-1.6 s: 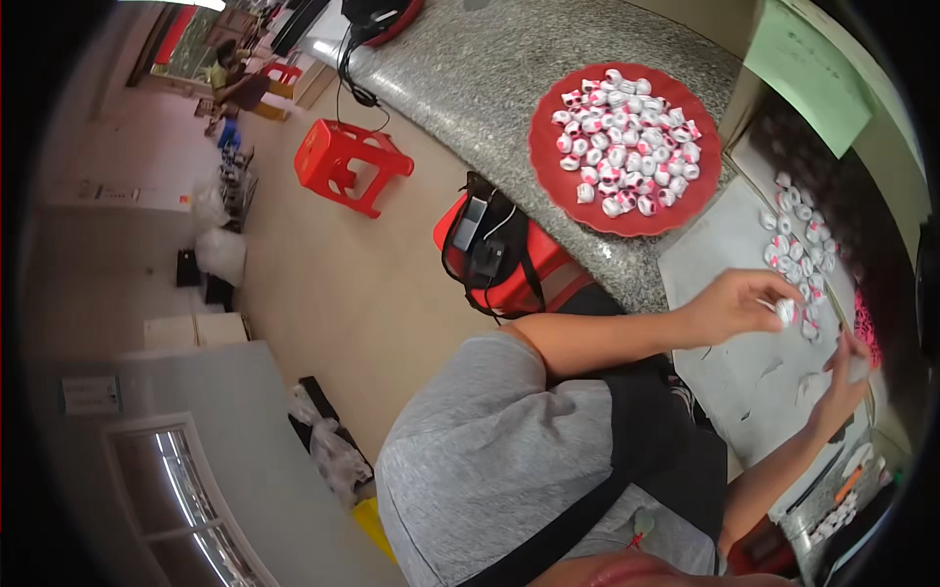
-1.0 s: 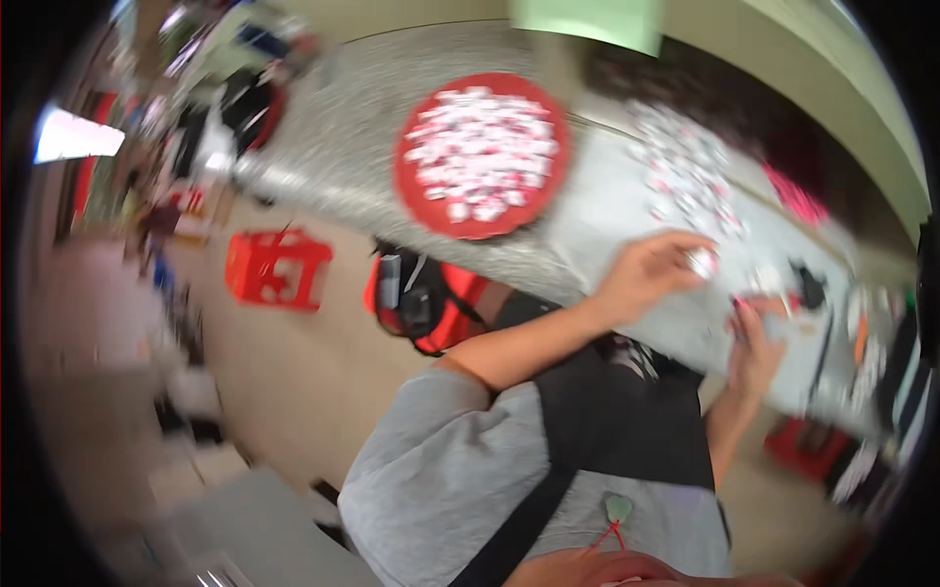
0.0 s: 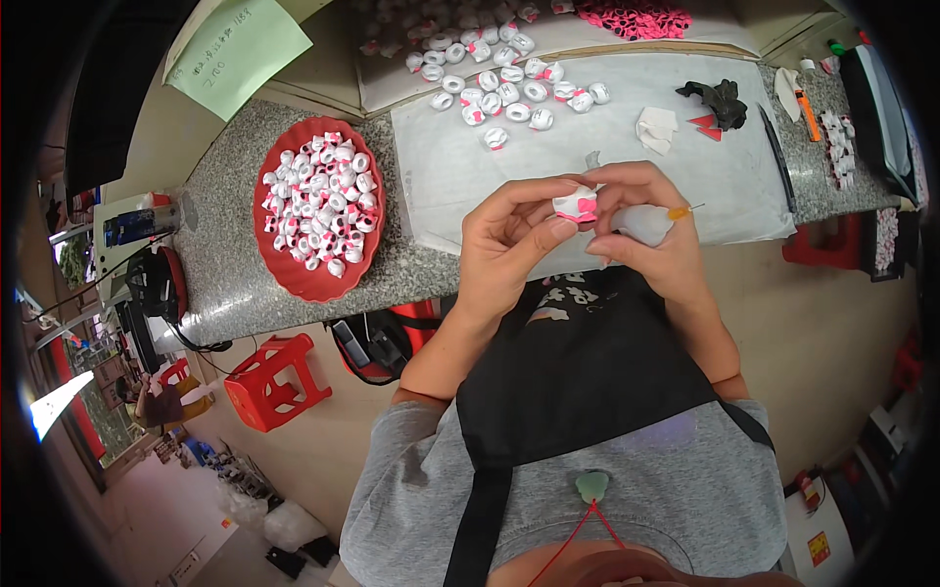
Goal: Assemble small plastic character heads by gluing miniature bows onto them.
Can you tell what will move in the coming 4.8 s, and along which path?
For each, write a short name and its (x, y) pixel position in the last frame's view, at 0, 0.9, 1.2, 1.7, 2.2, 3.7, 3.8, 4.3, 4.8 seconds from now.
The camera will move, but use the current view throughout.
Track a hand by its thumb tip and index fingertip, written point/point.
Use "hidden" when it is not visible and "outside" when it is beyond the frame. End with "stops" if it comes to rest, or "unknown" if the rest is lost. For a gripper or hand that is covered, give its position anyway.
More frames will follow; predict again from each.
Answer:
glue bottle with orange nozzle: (645, 223) (650, 222) (651, 219) (650, 216) (658, 230) (723, 277) (707, 287) (689, 295) (693, 294)
white plastic character head: (574, 204) (587, 224) (585, 214) (586, 214) (597, 234) hidden hidden hidden hidden
white plastic character head: (495, 138) (495, 138) (495, 138) (495, 138) (495, 138) (582, 190) (580, 186) (579, 191) (579, 195)
miniature pink and black bow: (582, 219) (590, 236) (584, 228) (583, 226) (603, 243) hidden hidden hidden hidden
left hand: (568, 228)/(566, 185) (571, 237)/(581, 207) (574, 233)/(584, 195) (575, 235)/(578, 194) (586, 262)/(589, 226) (581, 214)/(572, 161) (582, 211)/(563, 152) unknown
right hand: (593, 235)/(596, 192) (593, 236)/(592, 202) (595, 231)/(591, 196) (598, 230)/(590, 196) (610, 246)/(606, 215) (697, 301)/(747, 266) (667, 307)/(734, 275) (640, 318)/(714, 292) (659, 310)/(716, 289)

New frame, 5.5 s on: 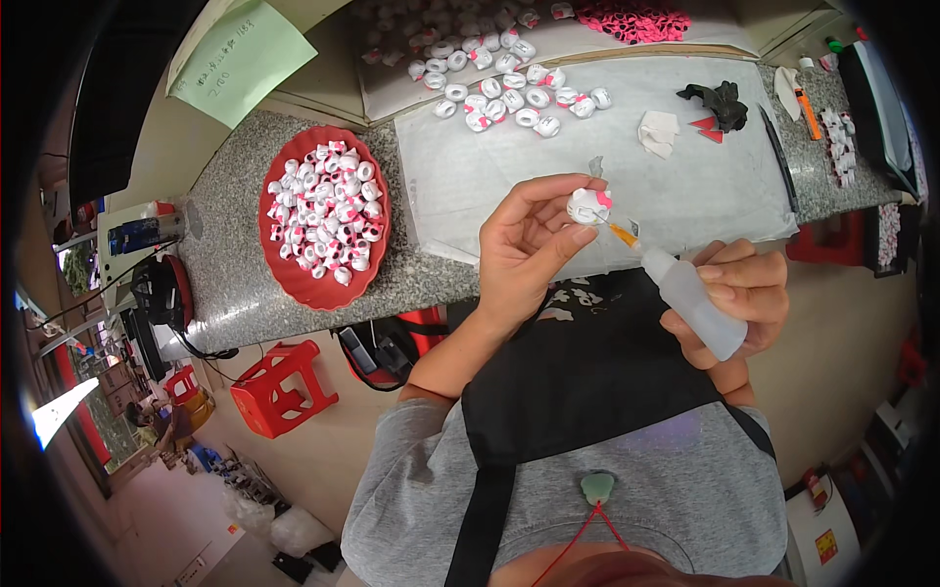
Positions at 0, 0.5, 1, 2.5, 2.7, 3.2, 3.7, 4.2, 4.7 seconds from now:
glue bottle with orange nozzle: (693, 301) (680, 295) (711, 202) (679, 203) (669, 203) (653, 215) (650, 224) (646, 226) (641, 228)
white plastic character head: (589, 205) (580, 199) (511, 163) (588, 193) (594, 198) (581, 204) (600, 228) (597, 230) (590, 227)
miniature pink and black bow: hidden hidden hidden (608, 219) (601, 217) (583, 217) (602, 241) (597, 241) (593, 238)
left hand: (591, 234)/(577, 175) (586, 228)/(576, 176) (515, 186)/(497, 142) (579, 215)/(573, 178) (584, 218)/(582, 182) (579, 231)/(574, 189) (586, 246)/(592, 213) (584, 245)/(589, 216) (580, 244)/(581, 209)
right hand: (660, 314)/(715, 292) (641, 313)/(697, 287) (692, 217)/(728, 188) (629, 221)/(637, 208) (624, 218)/(630, 206) (607, 227)/(614, 195) (599, 246)/(597, 202) stops

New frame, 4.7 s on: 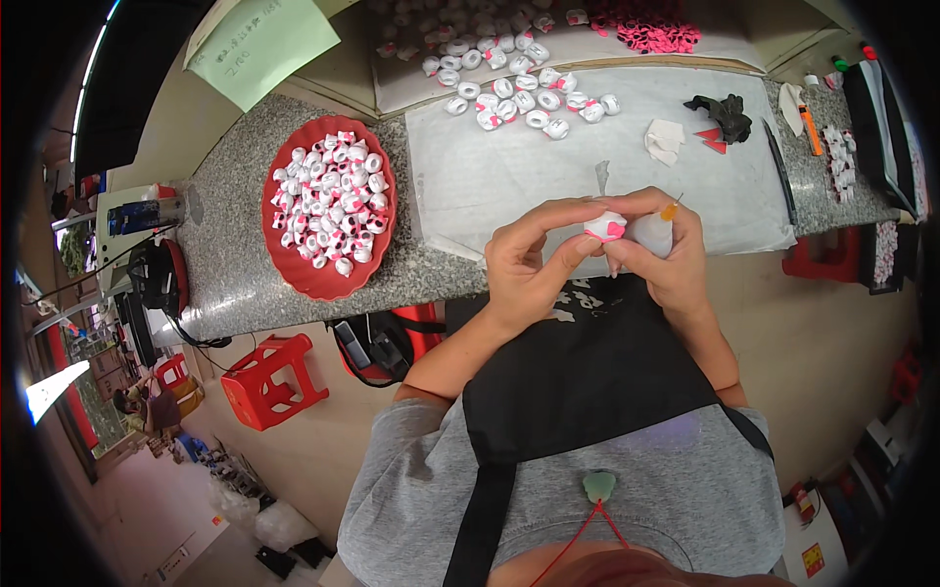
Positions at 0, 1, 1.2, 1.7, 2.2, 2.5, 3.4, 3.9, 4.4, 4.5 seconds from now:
glue bottle with orange nozzle: (652, 232) (654, 200) (671, 206) (723, 241) (691, 292) (686, 294) (686, 294) (684, 288) (649, 53) (621, 30)
white plastic character head: (489, 119) (488, 124) (488, 126) (578, 183) (591, 193) (587, 193) (594, 201) (591, 194) (484, 150) (484, 161)
left hand: (593, 244)/(596, 209) (492, 129)/(481, 104) (503, 129)/(495, 106) (573, 206)/(574, 164) (585, 217)/(573, 164) (582, 217)/(570, 165) (596, 232)/(588, 181) (591, 226)/(581, 177) (486, 180)/(457, 141) (485, 185)/(457, 147)
right hand: (612, 245)/(605, 204) (646, 221)/(649, 173) (667, 222)/(666, 185) (701, 262)/(744, 227) (653, 307)/(711, 283) (641, 317)/(707, 288) (649, 305)/(705, 284) (641, 304)/(701, 279) (628, 60)/(637, 51) (610, 39)/(626, 32)

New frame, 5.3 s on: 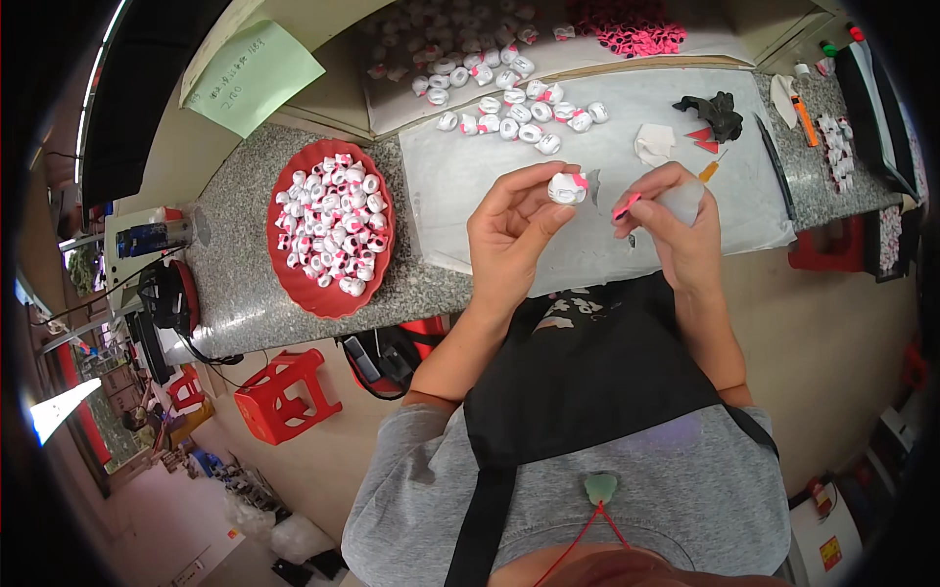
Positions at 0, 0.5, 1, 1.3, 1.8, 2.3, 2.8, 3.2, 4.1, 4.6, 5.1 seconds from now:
glue bottle with orange nozzle: (680, 203) (666, 217) (643, 232) (647, 233) (648, 238) (643, 232) (602, 210) (599, 208) (687, 206) (677, 210) (698, 233)
white plastic character head: (567, 188) (587, 205) (585, 222) (594, 239) (594, 237) (592, 243) (528, 242) (391, 229) hidden hidden hidden
miniature pink and black bow: (624, 210) (598, 225) (589, 236) (599, 251) (593, 250) (599, 251) (539, 241) hidden hidden hidden hidden
left hand: (568, 211)/(553, 165) (583, 226)/(582, 191) (575, 244)/(576, 205) (583, 258)/(588, 225) (584, 255)/(584, 219) (584, 267)/(580, 236) (530, 259)/(529, 228) (405, 236)/(390, 223) (526, 3)/outside (531, 31)/(528, 4) (560, 217)/(545, 170)
right hand: (637, 201)/(641, 191) (615, 231)/(624, 218) (596, 253)/(598, 204) (596, 257)/(597, 221) (606, 255)/(597, 218) (607, 250)/(604, 218) (563, 224)/(556, 196) (561, 223)/(548, 188) (677, 219)/(679, 193) (669, 226)/(664, 193) (680, 245)/(716, 208)

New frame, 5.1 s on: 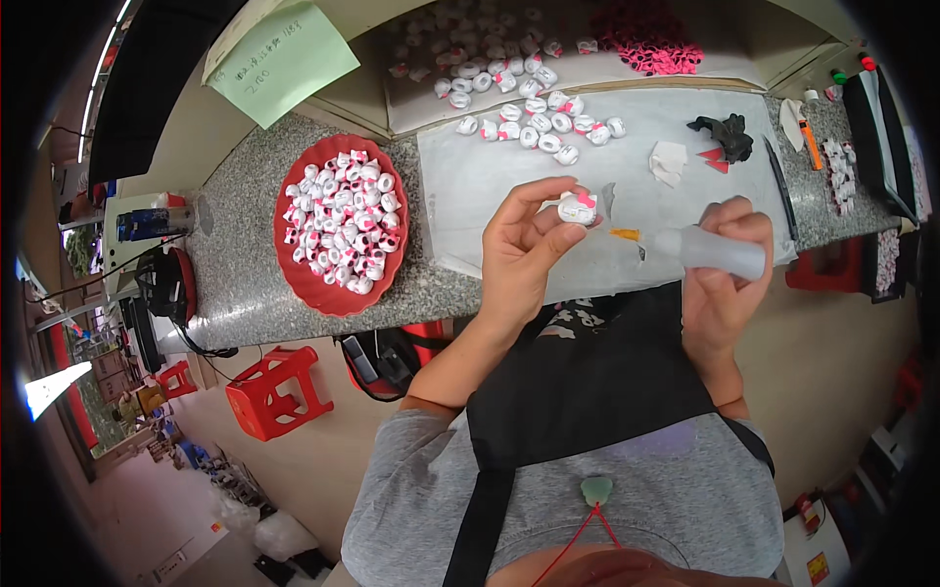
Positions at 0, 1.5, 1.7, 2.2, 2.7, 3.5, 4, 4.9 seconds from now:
glue bottle with orange nozzle: (711, 251) (672, 311) (681, 312) (665, 310) (661, 168) (616, 34) (648, 199) (694, 249)
white plastic character head: (577, 208) hidden (578, 223) (581, 225) (481, 182) (493, 179) (584, 205) (578, 209)
right hand: (694, 261)/(729, 228) (643, 330)/(693, 306) (650, 327)/(703, 305) (634, 325)/(684, 302) (646, 180)/(662, 147) (591, 36)/(590, 35) (611, 195)/(607, 153) (648, 245)/(654, 236)

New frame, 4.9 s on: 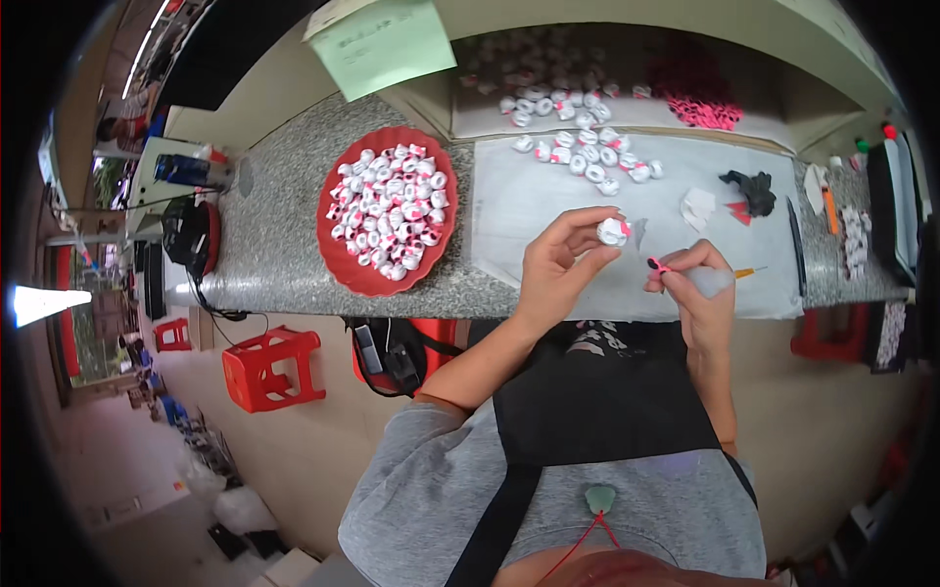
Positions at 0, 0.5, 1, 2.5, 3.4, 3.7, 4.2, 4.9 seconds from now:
glue bottle with orange nozzle: (708, 280) (689, 276) (678, 286) (688, 281) (708, 267) (726, 277) (733, 281) (683, 323)
white plastic character head: (613, 230) (630, 252) (634, 278) (642, 283) hidden hidden hidden hidden
white plastic character head: (655, 169) (655, 169) (655, 169) (655, 169) (655, 169) (667, 167) (602, 230) hidden
miniature pink and black bow: (656, 266) (631, 263) (634, 287) (650, 290) hidden hidden hidden hidden
left hand: (613, 255)/(611, 211) (623, 270)/(629, 237) (619, 290)/(631, 263) (628, 312)/(630, 283) (627, 190)/(636, 170) (662, 176)/(668, 167) (601, 248)/(595, 208) unknown
right hand: (668, 271)/(675, 265) (645, 270)/(651, 263) (630, 296)/(638, 260) (646, 293)/(652, 263) (696, 272)/(705, 245) (719, 287)/(716, 248) (712, 292)/(745, 268) (649, 340)/(700, 316)

